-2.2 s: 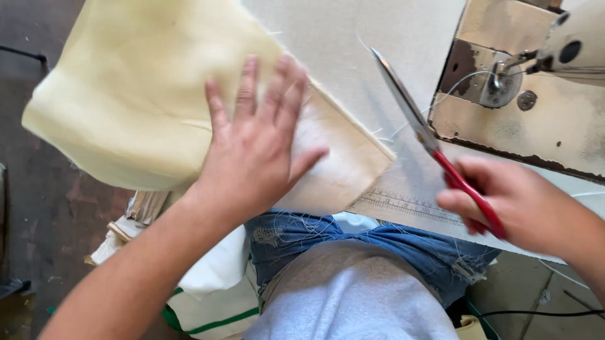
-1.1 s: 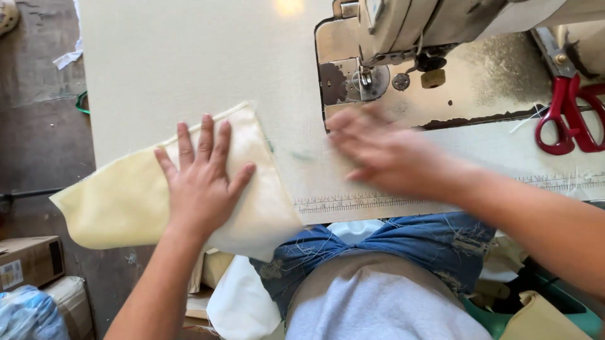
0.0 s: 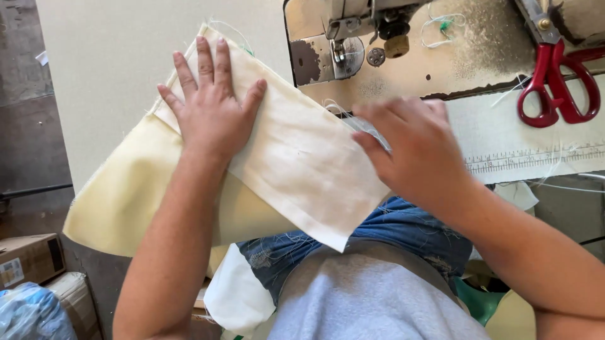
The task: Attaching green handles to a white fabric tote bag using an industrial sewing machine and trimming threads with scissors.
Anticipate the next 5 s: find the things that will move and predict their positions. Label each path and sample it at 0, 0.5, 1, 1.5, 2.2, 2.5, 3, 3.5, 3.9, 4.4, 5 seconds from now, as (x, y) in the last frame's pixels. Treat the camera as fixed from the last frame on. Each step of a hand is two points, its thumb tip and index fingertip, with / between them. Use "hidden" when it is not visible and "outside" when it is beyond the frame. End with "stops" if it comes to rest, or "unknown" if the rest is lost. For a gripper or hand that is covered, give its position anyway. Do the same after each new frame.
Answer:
cream fabric tote bag panel with green handle: (222, 156) (221, 158) (221, 158) (217, 156) (220, 156) (225, 157) (248, 174) (297, 202) (251, 186) (260, 168) (258, 164)
red-handled scissors: (551, 59) (543, 61) (546, 80) (412, 174) (548, 67) (550, 56) stops
left hand: (261, 78)/(221, 38) (324, 182)/(312, 160) (262, 156)/(227, 110) (278, 164)/(243, 102) (278, 158)/(242, 97) (277, 156)/(240, 97) (214, 82)/(194, 69) (131, 202)/(110, 198) (127, 136)/(89, 160) (313, 156)/(299, 112) (331, 180)/(321, 121)
right hand: (359, 134)/(361, 110) (517, 79)/(551, 54) (544, 122)/(554, 112) (406, 219)/(454, 211) (522, 106)/(553, 86) (395, 186)/(411, 168) (400, 170)/(406, 164) (466, 172)/(492, 154) (380, 119)/(388, 100) (368, 115)/(369, 91) (375, 104)/(385, 77)

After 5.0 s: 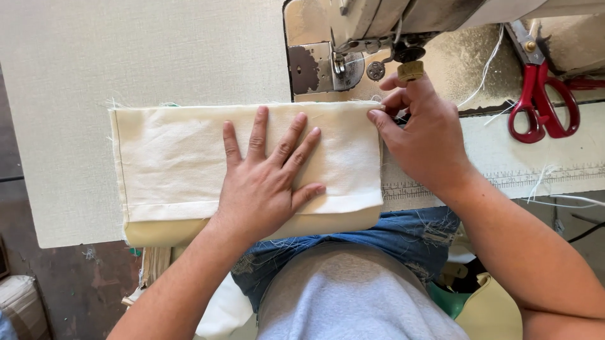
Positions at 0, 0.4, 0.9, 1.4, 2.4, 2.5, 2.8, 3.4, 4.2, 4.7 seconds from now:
cream fabric tote bag panel with green handle: (251, 173) (246, 173) (253, 175) (257, 175) (231, 167) (223, 161) (220, 151) (220, 164) stops
left hand: (326, 191)/(319, 130) (327, 191)/(318, 128) (210, 151)/(171, 105) (210, 152)/(170, 105) (335, 154)/(328, 108) (326, 145)/(322, 99) (329, 135)/(329, 85) (337, 158)/(333, 87) (336, 155)/(339, 102) (342, 163)/(333, 97)
right hand: (373, 115)/(385, 90) (343, 178)/(343, 135) (318, 179)/(314, 136) (346, 172)/(348, 118) (335, 159)/(343, 111) (327, 147)/(334, 102) (327, 136)/(334, 89) (341, 117)/(347, 56) (374, 176)/(374, 160) (507, 119)/(515, 99)

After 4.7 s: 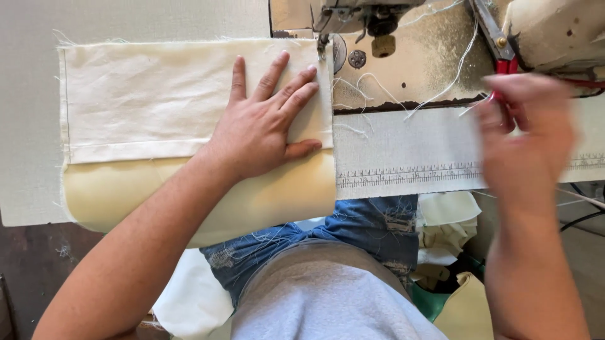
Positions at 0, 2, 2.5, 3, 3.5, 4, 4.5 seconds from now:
cream fabric tote bag panel with green handle: (197, 142) (185, 84) (159, 70) (151, 159) (175, 205) (167, 202) (163, 204)
red-handled scissors: (505, 64) (505, 64) (505, 64) (502, 85) (494, 84) (387, 247) (293, 204)
left hand: (322, 146)/(315, 81) (323, 81)/(310, 18) (291, 52)/outside (244, 84)/(226, 26) (275, 148)/(246, 73) (281, 166)/(242, 88) (279, 170)/(238, 91)

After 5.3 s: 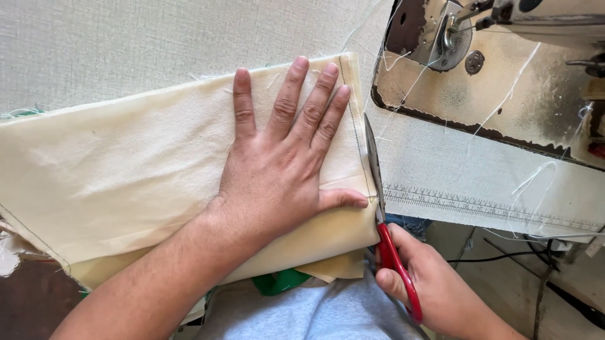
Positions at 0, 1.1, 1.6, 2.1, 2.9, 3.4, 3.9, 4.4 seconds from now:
cream fabric tote bag panel with green handle: (199, 184) (210, 168) (211, 168) (205, 167) (79, 45) (109, 43) (132, 218) outside
red-handled scissors: (383, 225) (379, 194) (378, 182) (382, 171) (589, 127) outside stops
left hand: (371, 209)/(347, 86) (370, 216)/(350, 96) (372, 214)/(352, 98) (372, 212)/(352, 96) outside (329, 187)/(299, 73) outside/(246, 307) unknown
right hand: (377, 275)/(373, 261) (371, 251)/(359, 238) (364, 240)/(360, 232) (376, 232)/(382, 228) (545, 136)/(570, 116) (444, 73)/(437, 79) (463, 51)/(488, 64) outside/(547, 220)

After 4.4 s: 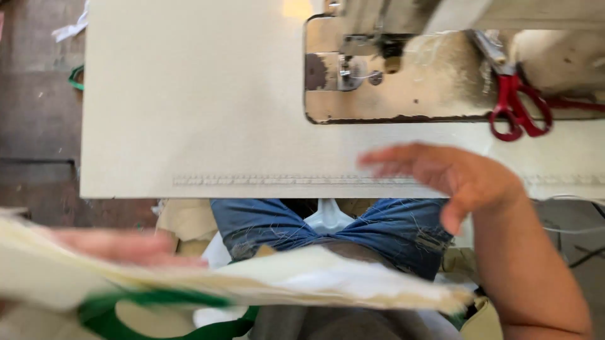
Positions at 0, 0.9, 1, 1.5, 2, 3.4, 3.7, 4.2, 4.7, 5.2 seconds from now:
cream fabric tote bag panel with green handle: (217, 279) (313, 175) (310, 174) (294, 162) (285, 151) (287, 149) (285, 151) (285, 151) (284, 155) (285, 148)
left hand: (82, 274)/(144, 205) (221, 145)/(199, 109) (223, 142)/(199, 98) (259, 123)/(231, 81) (345, 146)/(340, 91) (358, 140)/(354, 85) (356, 140)/(352, 85) (357, 140)/(353, 81) (357, 150)/(356, 89) (352, 150)/(349, 84)
right hand: (487, 208)/(389, 146) (411, 116)/(427, 90) (404, 113)/(415, 91) (339, 130)/(351, 86) (366, 92)/(377, 81) (597, 92)/(599, 133) (575, 99)/(599, 89) (445, 127)/(436, 103) (349, 172)/(360, 122) (347, 177)/(359, 126)

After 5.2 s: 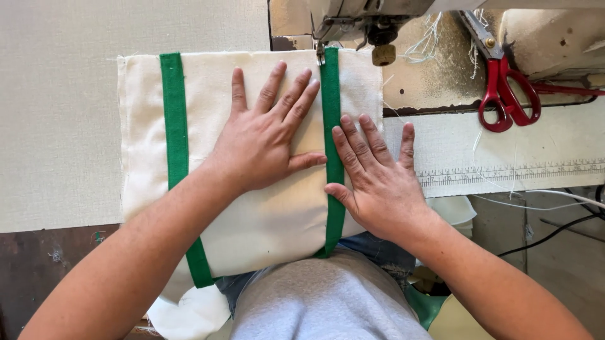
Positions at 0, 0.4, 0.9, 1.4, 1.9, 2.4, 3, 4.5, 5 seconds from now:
cream fabric tote bag panel with green handle: (251, 161) (248, 152) (246, 135) (243, 120) (242, 106) (241, 92) (251, 89) (239, 67) (243, 70)
left hand: (329, 159)/(321, 81) (327, 151)/(320, 77) (320, 124)/(316, 56) (320, 102)/(313, 35) (319, 82)/(315, 28) (320, 77)/(317, 5) (338, 88)/(317, 25) (339, 72)/(304, 11) (344, 74)/(303, 17)
right hand: (325, 188)/(335, 130) (323, 183)/(334, 124) (322, 167)/(333, 105) (319, 146)/(330, 84) (320, 124)/(329, 63) (318, 103)/(331, 55) (399, 98)/(419, 36) unknown

